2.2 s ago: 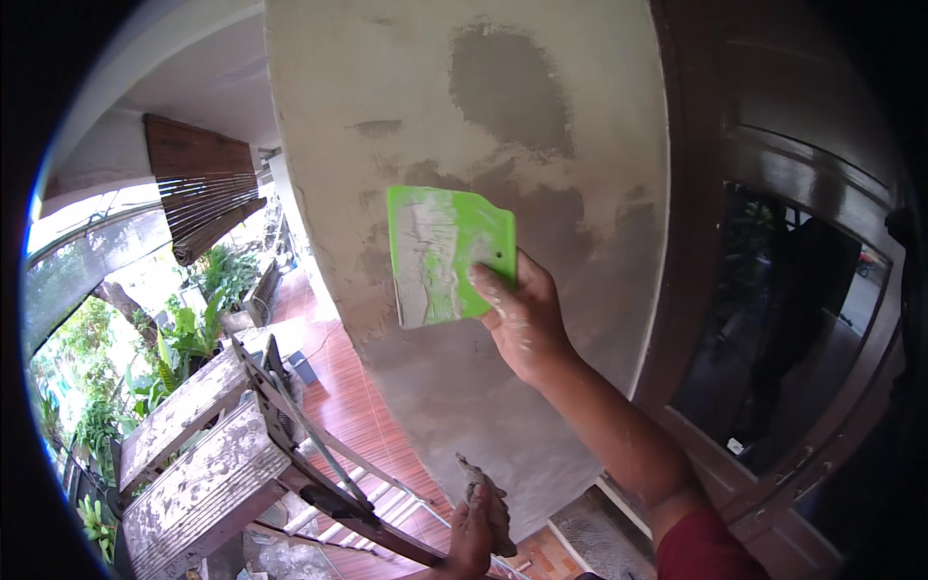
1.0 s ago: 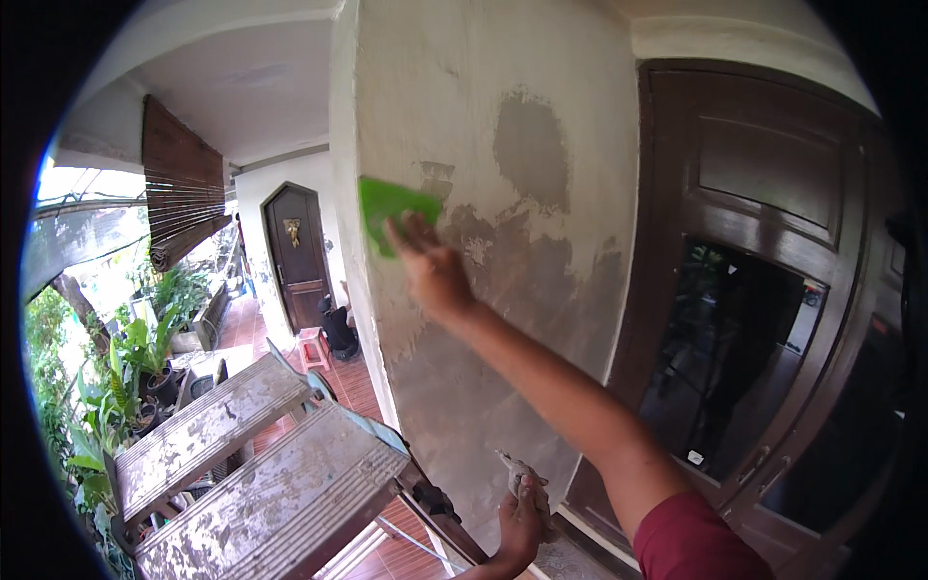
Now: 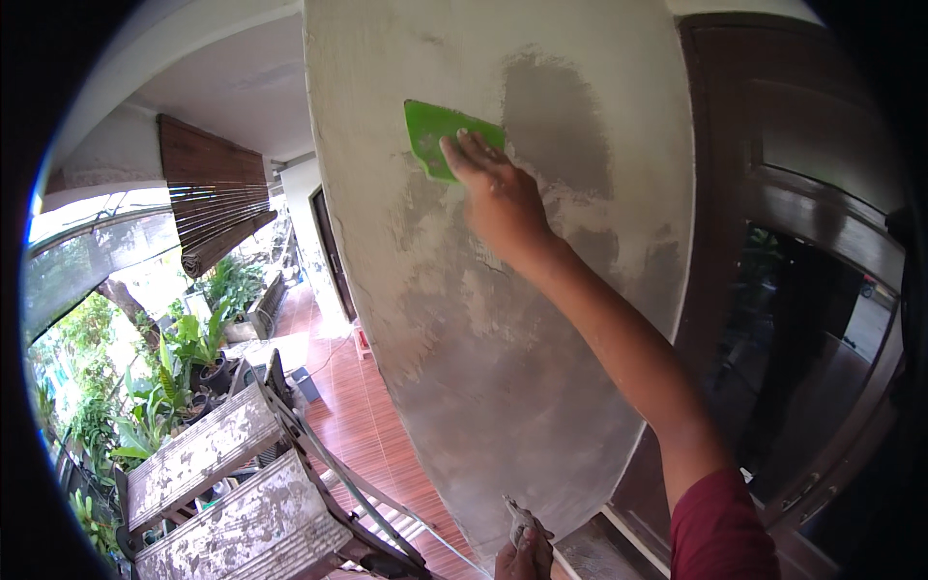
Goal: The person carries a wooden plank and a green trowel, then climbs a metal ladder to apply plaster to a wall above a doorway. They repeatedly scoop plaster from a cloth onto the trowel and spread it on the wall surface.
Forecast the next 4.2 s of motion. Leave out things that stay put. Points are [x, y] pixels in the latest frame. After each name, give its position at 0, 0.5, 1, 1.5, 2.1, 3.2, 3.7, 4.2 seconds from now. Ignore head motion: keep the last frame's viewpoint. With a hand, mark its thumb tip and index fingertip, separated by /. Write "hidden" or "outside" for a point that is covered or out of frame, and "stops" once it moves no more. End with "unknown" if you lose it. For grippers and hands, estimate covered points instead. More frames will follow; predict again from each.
green plastic trowel: [447, 136] [442, 367] [585, 244] [467, 302] [550, 323] [495, 207] [487, 363] [563, 225]
plaster-covered crumpled cloth: [523, 525] [524, 530] [508, 533] [499, 532] [508, 539] [513, 531] stops
left hand: [521, 529]/[547, 539] [524, 535]/[545, 547] [513, 531]/[533, 548] [503, 526]/[522, 546] [507, 536]/[528, 549] [513, 532]/[537, 538] [514, 529]/[541, 544] [511, 531]/[533, 545]
right hand: [475, 178]/[454, 140] [481, 393]/[449, 365] [597, 278]/[596, 242] [479, 342]/[465, 311] [581, 334]/[569, 321] [528, 260]/[505, 219] [522, 380]/[497, 357] [561, 272]/[562, 230]

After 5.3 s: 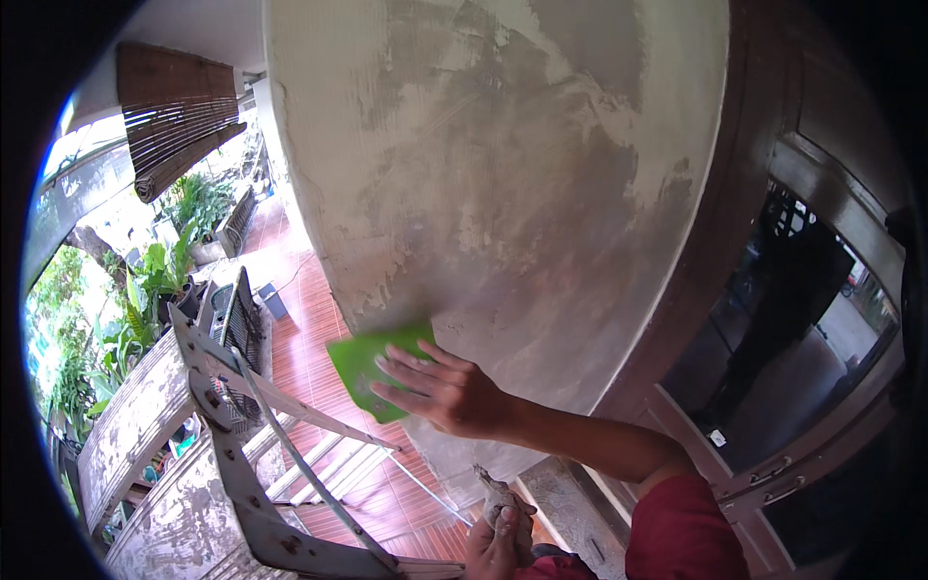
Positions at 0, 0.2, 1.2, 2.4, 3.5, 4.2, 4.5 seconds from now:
green plastic trowel: [380, 370] [465, 258] [389, 127] [504, 188] [560, 517] [562, 483] [562, 479]
plaster-covered crumpled cloth: [499, 502] [503, 501] [502, 502] [514, 502] [544, 528] [572, 496] [537, 514]
left hand: [498, 508]/[523, 511] [493, 505]/[522, 512] [502, 506]/[530, 511] [516, 507]/[540, 511] [550, 551]/[559, 523] [557, 514]/[574, 484] [541, 524]/[534, 518]
right hand: [420, 387]/[378, 373] [500, 297]/[480, 258] [441, 181]/[386, 150] [547, 240]/[512, 200] [556, 536]/[575, 517] [578, 485]/[567, 477] [587, 473]/[571, 461]

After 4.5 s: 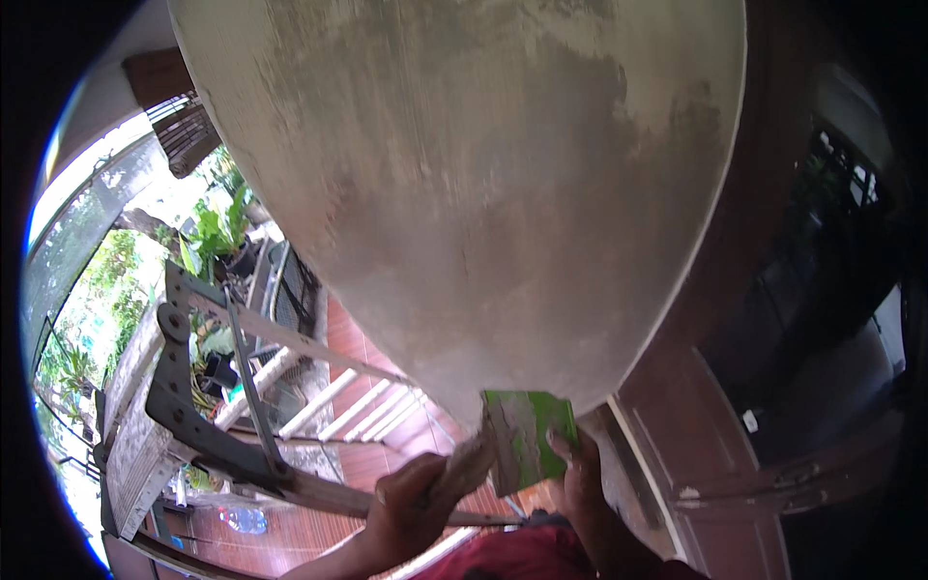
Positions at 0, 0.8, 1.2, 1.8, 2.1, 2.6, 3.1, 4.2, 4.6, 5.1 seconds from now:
green plastic trowel: [526, 438] [487, 460] [484, 441] [476, 451] [484, 446] [488, 444] [511, 431] [522, 423] [528, 420] [548, 352]
plaster-covered crumpled cloth: [464, 470] [449, 488] [432, 472] [425, 468] [424, 477] [383, 458] [393, 472] [405, 473] [393, 472] [359, 461]
left hand: [465, 482]/[460, 473] [435, 501]/[432, 481] [399, 482]/[410, 460] [414, 478]/[408, 452] [405, 477]/[410, 452] [380, 482]/[376, 448] [434, 508]/[410, 465] [438, 497]/[407, 468] [432, 496]/[400, 466] [393, 485]/[390, 439]
right hand: [553, 436]/[542, 420] [522, 457]/[508, 442] [516, 437]/[503, 422] [511, 441]/[499, 428] [520, 440]/[510, 418] [519, 439]/[506, 414] [545, 438]/[544, 399] [549, 436]/[560, 395] [552, 438]/[567, 397] [575, 376]/[583, 342]

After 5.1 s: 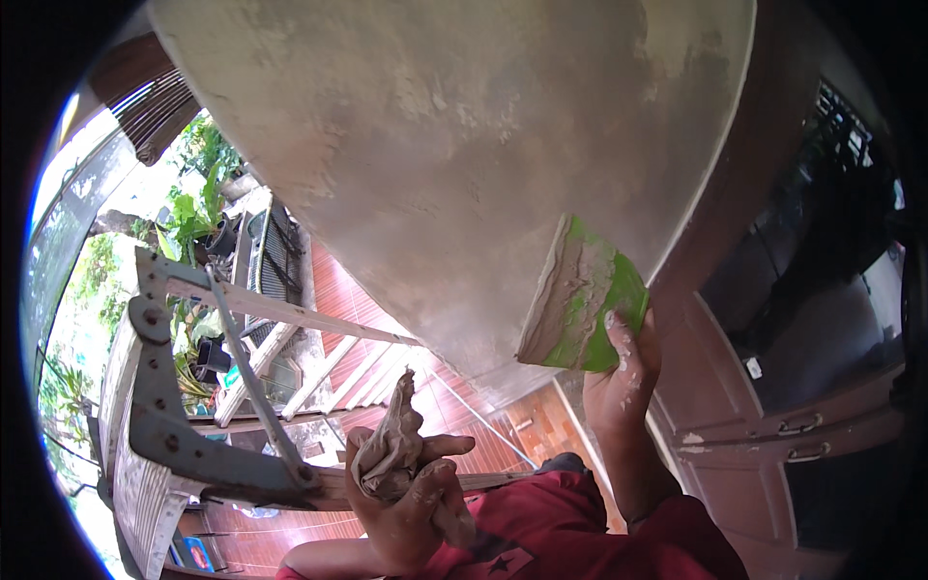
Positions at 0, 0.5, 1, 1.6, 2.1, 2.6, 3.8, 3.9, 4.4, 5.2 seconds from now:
green plastic trowel: [583, 299] [585, 347] [561, 380] [596, 366] [578, 342] [533, 370] [592, 266] [613, 229] hidden hidden
plaster-covered crumpled cloth: [392, 447] [432, 453] [506, 510] [499, 504] [396, 446] [495, 489] [414, 431] [417, 431] [444, 420] [444, 426]
left hand: [435, 469]/[423, 416] [455, 463]/[440, 415] [498, 500]/[473, 508] [511, 493]/[471, 490] [426, 483]/[422, 423] [498, 478]/[453, 481] [456, 461]/[439, 418] [464, 455]/[452, 411] [468, 424]/[463, 405] [441, 422]/[480, 434]
right hand: [615, 324]/[618, 287] [615, 384]/[625, 331] [596, 412]/[628, 348] [638, 405]/[655, 333] [624, 381]/[639, 310] [570, 406]/[606, 328] [633, 301]/[653, 240] [652, 261]/[678, 206] unknown

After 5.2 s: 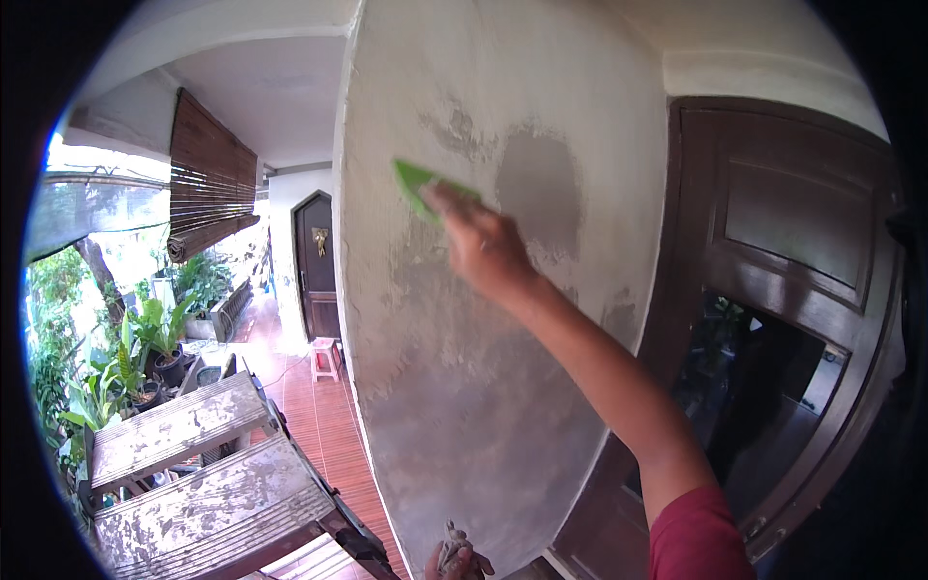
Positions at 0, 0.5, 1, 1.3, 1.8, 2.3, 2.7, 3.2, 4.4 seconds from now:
green plastic trowel: [429, 188] [414, 166] [449, 224] [482, 199] [390, 142] [423, 232] [625, 520] outside outside
plaster-covered crumpled cloth: [454, 548] [455, 548] [457, 549] [462, 549] [467, 550] [474, 553] [509, 575] outside outside
left hand: [455, 542]/[477, 555] [460, 547]/[477, 551] [458, 545]/[471, 545] [462, 545]/[473, 545] [472, 542]/[481, 547] [479, 542]/[488, 547] [518, 578]/[526, 574] outside outside
right hand: [457, 226]/[433, 191] [412, 208]/[397, 175] [459, 242]/[450, 231] [507, 189]/[493, 187] [367, 187]/[372, 142] [419, 271]/[425, 250] [660, 527]/[653, 513] outside outside

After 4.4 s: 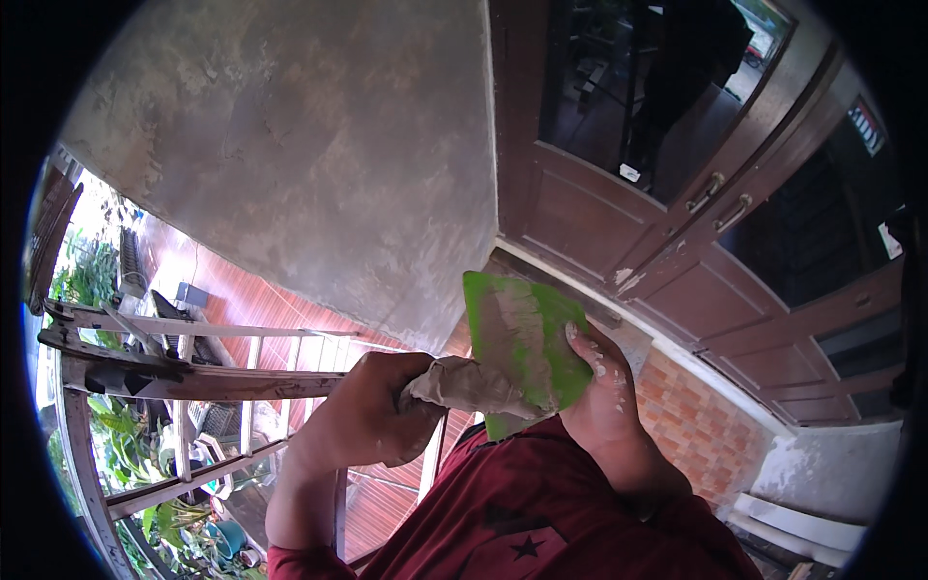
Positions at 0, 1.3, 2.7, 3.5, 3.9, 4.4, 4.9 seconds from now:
green plastic trowel: [523, 348] [548, 367] [552, 356] [530, 296] [515, 280] [510, 293] [511, 303]
plaster-covered crumpled cloth: [464, 386] [481, 402] [481, 396] [445, 344] [440, 322] [446, 333] [448, 338]
left hand: [437, 408]/[447, 389] [476, 448]/[480, 408] [493, 440]/[489, 394] [439, 346]/[456, 348] [428, 336]/[430, 298] [440, 384]/[425, 309] [419, 377]/[433, 339]
right hand: [579, 329]/[548, 306] [600, 356]/[573, 333] [608, 345]/[581, 321] [589, 284]/[558, 261] [567, 264]/[542, 246] [560, 271]/[534, 253] [566, 279]/[537, 258]

